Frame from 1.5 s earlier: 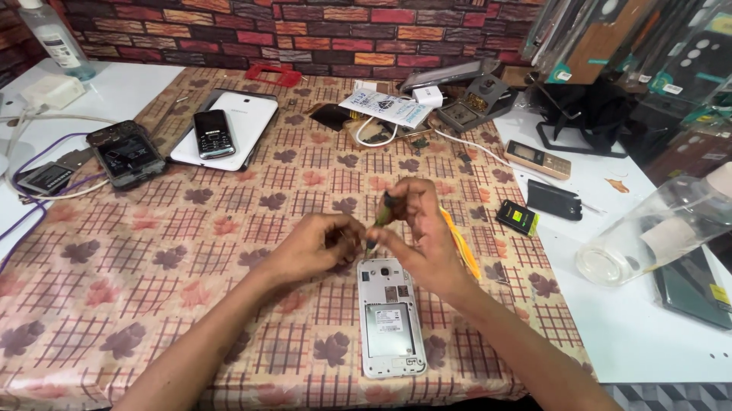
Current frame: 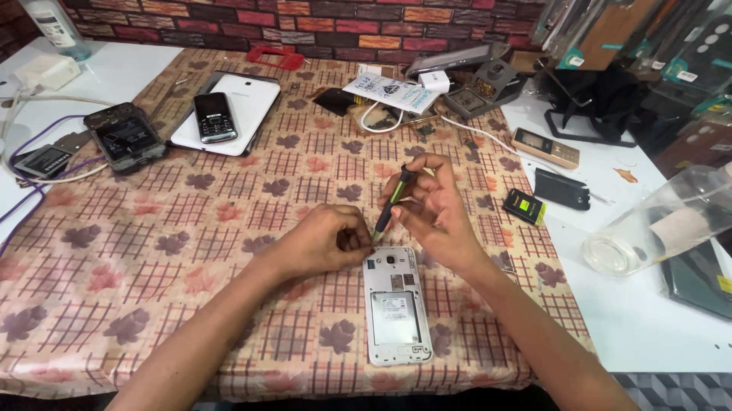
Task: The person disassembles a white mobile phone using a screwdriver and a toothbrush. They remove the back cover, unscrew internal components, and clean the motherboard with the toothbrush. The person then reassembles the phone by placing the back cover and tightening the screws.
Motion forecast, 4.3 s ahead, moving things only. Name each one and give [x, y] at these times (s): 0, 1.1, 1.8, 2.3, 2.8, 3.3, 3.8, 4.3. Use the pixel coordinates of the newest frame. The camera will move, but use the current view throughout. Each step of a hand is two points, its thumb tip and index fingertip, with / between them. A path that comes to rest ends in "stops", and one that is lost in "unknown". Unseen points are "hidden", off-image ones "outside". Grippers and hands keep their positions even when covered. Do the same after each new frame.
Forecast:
black and green screwdriver: [392, 202] [411, 188] [400, 196] [409, 196] [413, 209] [436, 220] [414, 209] [393, 252]
white phone mid-frame cover: [396, 304] [396, 304] [396, 304] [396, 304] [396, 304] [394, 298] [379, 280] [381, 284]
smartphone body: [396, 307] [396, 307] [396, 307] [396, 307] [396, 307] [394, 302] [379, 284] [378, 295]
left hand: [363, 258]/[362, 247] [370, 251]/[366, 244] [369, 242]/[370, 232] [359, 233]/[362, 224] [372, 226]/[370, 213] [386, 296]/[397, 241] [370, 276]/[385, 229] [372, 299]/[387, 267]
right hand: [391, 210]/[409, 171] [409, 187]/[441, 146] [396, 201]/[423, 156] [412, 208]/[405, 161] [388, 226]/[384, 187] [429, 250]/[416, 202] [407, 220]/[404, 165] [387, 273]/[396, 213]

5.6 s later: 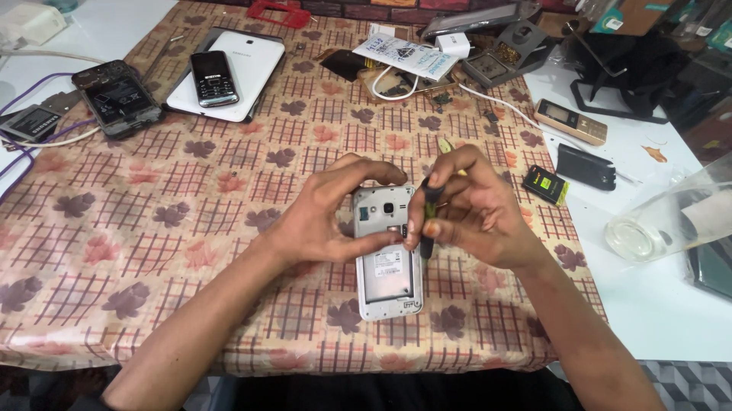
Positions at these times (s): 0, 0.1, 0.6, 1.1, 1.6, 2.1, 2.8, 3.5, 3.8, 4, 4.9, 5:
black and green screwdriver: [429, 223] [436, 217] [455, 189] [455, 189] [458, 188] [458, 186] [418, 241] [461, 188] [441, 222] [440, 224] stops
white phone mid-frame cover: [387, 250] [388, 252] [389, 252] [389, 252] [392, 257] [395, 259] [394, 261] [402, 255] [399, 259] stops
smartphone body: [387, 257] [388, 259] [389, 259] [389, 259] [392, 264] [396, 265] [392, 272] [401, 266] [398, 266] [395, 265] [393, 270] [393, 271]
left hand: [391, 238]/[396, 180] [386, 226]/[395, 182] [376, 220]/[390, 183] [375, 225]/[390, 181] [384, 259]/[384, 151] [391, 280]/[393, 161] [389, 255]/[408, 170] [404, 259]/[407, 169] [387, 212]/[393, 154] [382, 202]/[390, 179] [367, 203]/[385, 202] [363, 204]/[381, 202]
right hand: [431, 228]/[439, 185] [439, 216]/[450, 173] [460, 183]/[488, 139] [461, 184]/[489, 140] [462, 181]/[491, 138] [464, 176]/[495, 137] [420, 240]/[438, 198] [418, 226]/[421, 150] [411, 271]/[403, 195] [413, 271]/[402, 199] [407, 272]/[399, 203] [405, 273]/[397, 203]

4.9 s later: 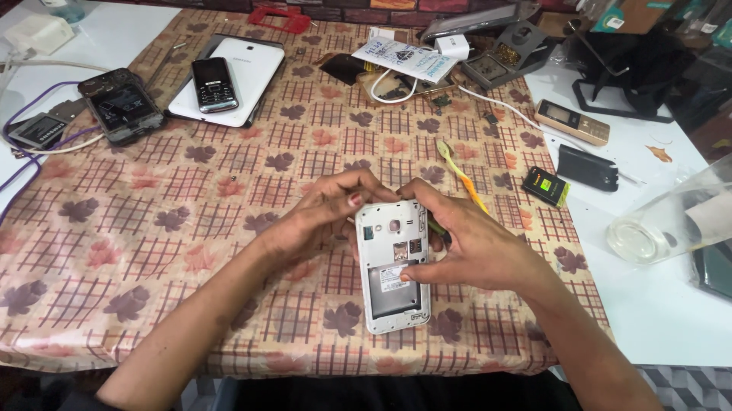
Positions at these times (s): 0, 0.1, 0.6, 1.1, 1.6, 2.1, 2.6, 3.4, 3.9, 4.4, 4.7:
black and green screwdriver: [439, 229] [440, 232] [437, 233] [443, 225] [448, 218] [454, 210] [466, 203] [458, 203] [458, 204] [446, 212] [443, 219]
white phone mid-frame cover: [393, 265] [394, 266] [391, 261] [375, 263] [385, 252] [395, 248] [403, 251] [396, 249] [409, 267] [392, 275] [390, 276]
smartphone body: [391, 273] [391, 274] [388, 271] [380, 275] [383, 270] [390, 264] [391, 269] [388, 264] [395, 280] [373, 286] [375, 286]
left hand: [362, 207]/[382, 206] [359, 208]/[378, 205] [369, 241]/[383, 203] [357, 241]/[379, 201] [374, 274]/[403, 189] [383, 269]/[413, 175] [386, 272]/[418, 176] [382, 266]/[405, 180] [406, 271]/[417, 214] [384, 286]/[409, 240] [387, 287]/[417, 237]
right hand: [405, 275]/[396, 207] [402, 276]/[394, 206] [400, 268]/[391, 200] [383, 271]/[383, 208] [388, 259]/[399, 198] [416, 218]/[415, 192] [417, 236]/[428, 199] [413, 230]/[436, 203] [402, 226]/[413, 207] [394, 252]/[398, 213] [397, 254]/[406, 219]

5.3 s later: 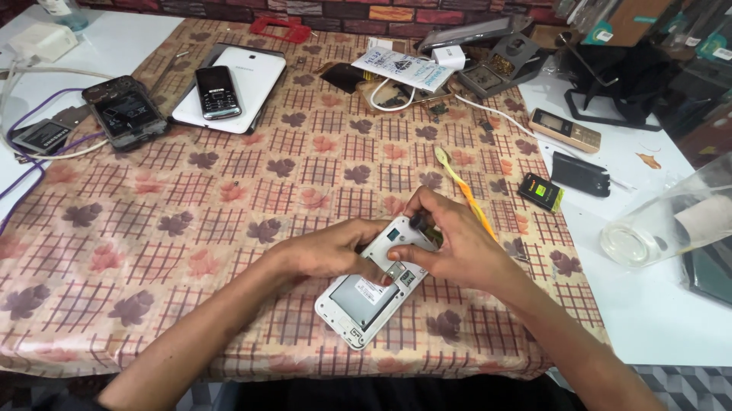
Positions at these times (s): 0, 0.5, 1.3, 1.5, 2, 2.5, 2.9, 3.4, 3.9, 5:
black and green screwdriver: [431, 233] [430, 228] [578, 142] [582, 143] [548, 162] [563, 218] [563, 218] hidden hidden hidden
white phone mid-frame cover: [377, 281] [378, 284] [491, 160] [507, 153] [497, 170] [507, 164] stops
smartphone body: [371, 290] [368, 292] [389, 282] [387, 292] [391, 297] stops
yellow and orange toothbrush: [468, 195] [468, 195] [468, 195] [468, 195] [468, 195] [477, 205] [476, 183] [482, 176] [478, 179] [446, 232]
teal L-shaped circuit board: hidden hidden [395, 327] [397, 339] [405, 347] [408, 345] [408, 346] [408, 346] [384, 322] [343, 282]
left hand: [384, 289]/[409, 251] [377, 292]/[392, 255] [378, 272]/[395, 215] [379, 280]/[392, 232] [382, 284]/[388, 239] [385, 279]/[389, 239] [391, 347]/[422, 282] [376, 362]/[415, 288] [376, 295]/[388, 277] [355, 276]/[364, 247]
right hand: [390, 257]/[408, 220] [391, 253]/[400, 221] [543, 131]/[537, 124] [557, 132]/[558, 125] [538, 175]/[561, 147] [466, 205]/[479, 183] [471, 204]/[472, 160] [475, 200]/[477, 153] [471, 191]/[471, 156] [446, 236]/[434, 231]

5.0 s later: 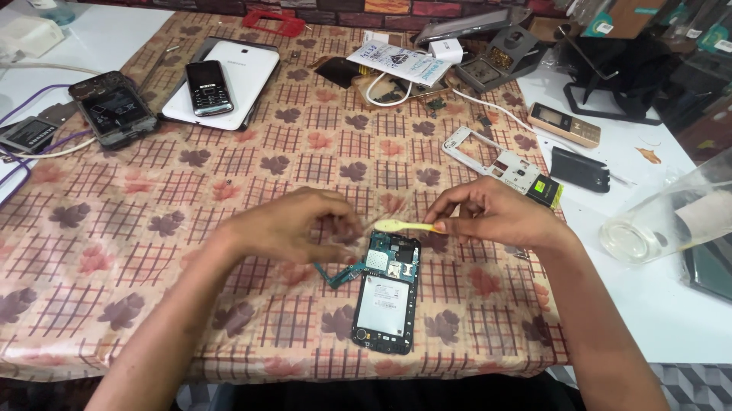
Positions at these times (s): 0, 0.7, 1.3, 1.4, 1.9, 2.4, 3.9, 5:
teal L-shaped circuit board: [335, 279] [311, 287] stops
left hand: [348, 272]/[357, 243] [363, 286]/[369, 232] [367, 271]/[371, 227] [368, 269]/[372, 227] [368, 271]/[366, 228] [366, 277]/[368, 231] [364, 274]/[366, 229] [358, 236]/[366, 231]

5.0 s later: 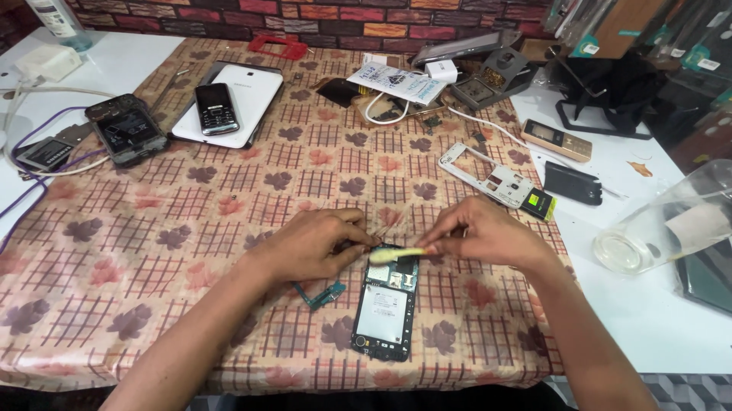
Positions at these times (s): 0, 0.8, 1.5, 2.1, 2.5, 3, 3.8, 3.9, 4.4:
yellow and orange toothbrush: [428, 250] [422, 265] [432, 264] [428, 261] [431, 242] [422, 244] [425, 240] [426, 243] [430, 244]
left hand: [360, 253]/[367, 248] [350, 252]/[369, 247] [367, 264]/[363, 252] [371, 273]/[369, 245] [368, 294]/[367, 246] stops

